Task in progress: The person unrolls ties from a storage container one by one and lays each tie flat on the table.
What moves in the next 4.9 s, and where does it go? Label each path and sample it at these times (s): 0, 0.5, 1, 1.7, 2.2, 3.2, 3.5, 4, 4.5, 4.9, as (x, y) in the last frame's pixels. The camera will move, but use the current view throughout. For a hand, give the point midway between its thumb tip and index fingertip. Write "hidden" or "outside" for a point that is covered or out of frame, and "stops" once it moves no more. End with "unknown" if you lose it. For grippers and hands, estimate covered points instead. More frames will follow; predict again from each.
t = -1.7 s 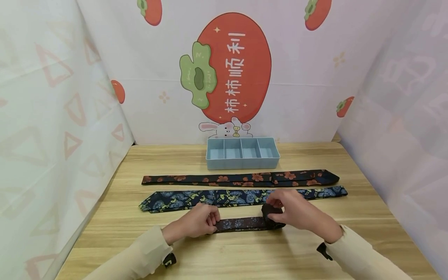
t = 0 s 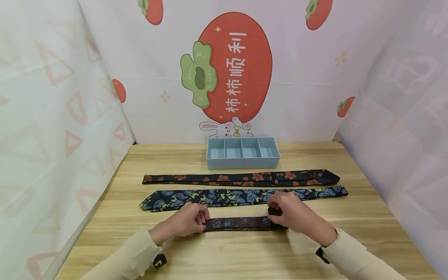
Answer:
left hand: (206, 227) (202, 228) (198, 228) (196, 227) (189, 226) (181, 226) (178, 227) (178, 227) (176, 227) (172, 227)
right hand: (270, 216) (282, 216) (282, 214) (280, 213) (292, 211) (290, 213) (294, 213) (282, 211) (297, 210) (303, 211)

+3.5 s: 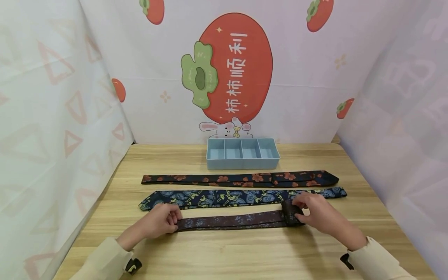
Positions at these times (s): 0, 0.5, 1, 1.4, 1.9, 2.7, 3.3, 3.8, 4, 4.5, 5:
left hand: (178, 227) (178, 228) (175, 228) (171, 228) (170, 227) (163, 228) (160, 228) (157, 227) (157, 227) (155, 227) (151, 227)
right hand: (294, 214) (282, 212) (296, 211) (302, 212) (289, 212) (301, 209) (300, 211) (314, 210) (307, 209) (313, 212) (327, 211)

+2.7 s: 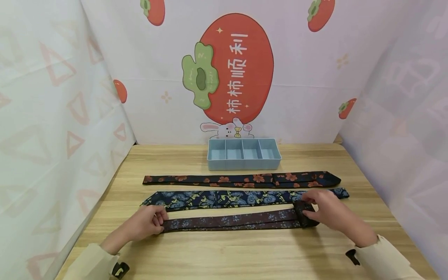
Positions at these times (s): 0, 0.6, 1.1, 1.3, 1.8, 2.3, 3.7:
left hand: (164, 229) (161, 228) (158, 228) (158, 228) (156, 227) (152, 227) (147, 226)
right hand: (302, 210) (301, 212) (316, 212) (308, 210) (315, 213) (329, 213) (339, 208)

